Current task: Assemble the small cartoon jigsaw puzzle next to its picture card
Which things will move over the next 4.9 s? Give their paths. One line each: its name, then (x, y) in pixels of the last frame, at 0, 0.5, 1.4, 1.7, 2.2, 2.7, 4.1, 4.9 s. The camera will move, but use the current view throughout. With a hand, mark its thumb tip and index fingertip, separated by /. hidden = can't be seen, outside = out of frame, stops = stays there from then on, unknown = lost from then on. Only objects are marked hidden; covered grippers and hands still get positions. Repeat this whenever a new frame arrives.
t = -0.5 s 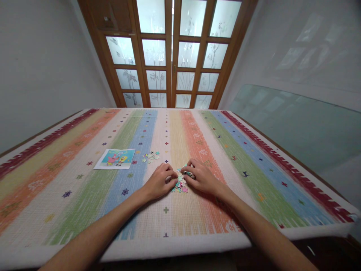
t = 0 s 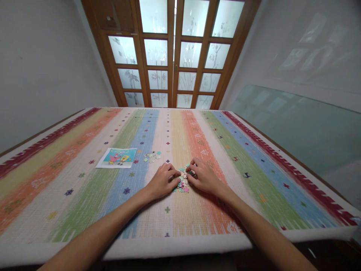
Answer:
small pale jigsaw piece: hidden (177, 176) (145, 159) (145, 161) hidden hidden hidden hidden
small turquoise jigsaw piece: hidden hidden hidden hidden hidden (179, 179) (142, 163) (142, 164)
left hand: (179, 179)/(181, 178) (177, 178)/(176, 178) (143, 163)/(142, 164) (142, 164)/(141, 165) (162, 166)/(161, 167) (181, 184)/(180, 181) (150, 167)/(148, 165) (150, 166)/(150, 166)
right hand: (188, 174)/(187, 174) (188, 175)/(187, 174) (191, 173)/(189, 175) (190, 175)/(188, 176) (186, 174)/(186, 177) (183, 181)/(180, 184) (193, 167)/(190, 170) (197, 166)/(193, 166)

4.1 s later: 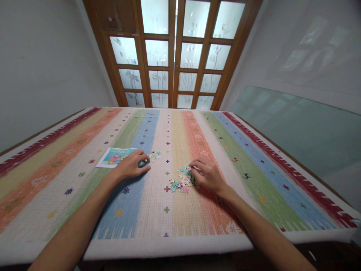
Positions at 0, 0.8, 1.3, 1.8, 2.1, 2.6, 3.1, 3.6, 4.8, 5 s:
small pale green jigsaw piece: hidden hidden hidden hidden hidden hidden (177, 174) (156, 166) (149, 166) (148, 166)
left hand: (150, 167)/(148, 165) (150, 166)/(150, 166) (162, 168)/(160, 173) (170, 175)/(173, 171) (171, 176)/(174, 172) (173, 177)/(176, 174) (176, 178)/(177, 175) (162, 166)/(161, 168) (165, 169)/(167, 169) (174, 180)/(179, 176)
right hand: (193, 168)/(189, 170) (197, 166)/(192, 166) (193, 172)/(190, 172) (189, 171)/(188, 169) (189, 171)/(188, 172) (186, 173)/(186, 173) (184, 171)/(183, 175) (186, 169)/(185, 172) (191, 168)/(189, 170) (192, 167)/(189, 170)

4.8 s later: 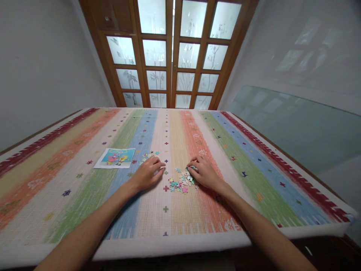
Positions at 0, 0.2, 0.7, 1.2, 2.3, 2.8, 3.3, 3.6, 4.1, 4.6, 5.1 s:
small turquoise jigsaw piece: hidden hidden hidden hidden hidden (172, 176) (154, 166) stops
left hand: (164, 169)/(166, 169) (173, 180)/(177, 175) (179, 184)/(185, 181) (177, 180)/(181, 180) (178, 179)/(180, 179) (174, 176)/(171, 180) (152, 167)/(152, 171) (149, 166)/(150, 170) (154, 167)/(151, 170) (177, 182)/(180, 181) (177, 177)/(175, 181)
right hand: (189, 168)/(187, 169) (190, 166)/(188, 169) (188, 170)/(184, 171) (191, 169)/(188, 168) (190, 172)/(190, 173) (183, 175)/(182, 177) (193, 166)/(191, 168) (192, 167)/(190, 169) (191, 171)/(188, 171) (185, 185)/(182, 181) (186, 174)/(186, 176)

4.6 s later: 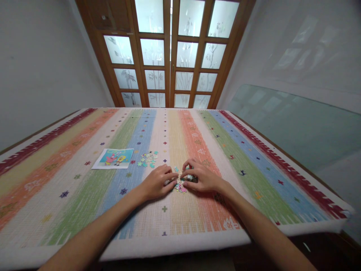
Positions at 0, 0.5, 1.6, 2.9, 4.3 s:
left hand: (176, 181)/(179, 181) (175, 176)/(174, 181) (177, 184)/(177, 186) (181, 175)/(183, 174) (187, 174)/(185, 177)
right hand: (184, 184)/(181, 181) (185, 173)/(185, 176) (191, 184)/(187, 183) (199, 176)/(191, 175) (189, 174)/(188, 177)

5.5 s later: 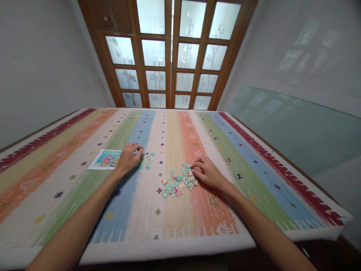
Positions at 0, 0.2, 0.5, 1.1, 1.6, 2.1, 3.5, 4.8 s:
small pale green jigsaw piece: hidden hidden hidden hidden hidden (185, 171) (149, 146) hidden
left hand: (141, 149)/(141, 151) (161, 160)/(163, 159) (183, 180)/(187, 170) (181, 179)/(185, 175) (181, 178)/(185, 173) (183, 184)/(186, 176) (149, 145)/(150, 144) (183, 168)/(185, 168)

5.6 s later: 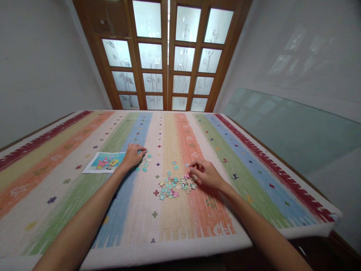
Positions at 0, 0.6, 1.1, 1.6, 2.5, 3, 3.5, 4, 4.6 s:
left hand: (146, 151)/(146, 153) (152, 153)/(156, 153) (169, 167)/(175, 163) (175, 174)/(181, 170) (181, 177)/(183, 178) (181, 177)/(183, 178) (177, 173)/(176, 175) (180, 183)/(183, 180) (176, 172)/(176, 173)
right hand: (191, 169)/(190, 171) (194, 172)/(192, 172) (193, 170)/(186, 168) (188, 174)/(186, 175) (185, 177)/(185, 178) (186, 177)/(185, 178) (187, 171)/(187, 170) (189, 176)/(185, 177) (190, 182)/(189, 184)

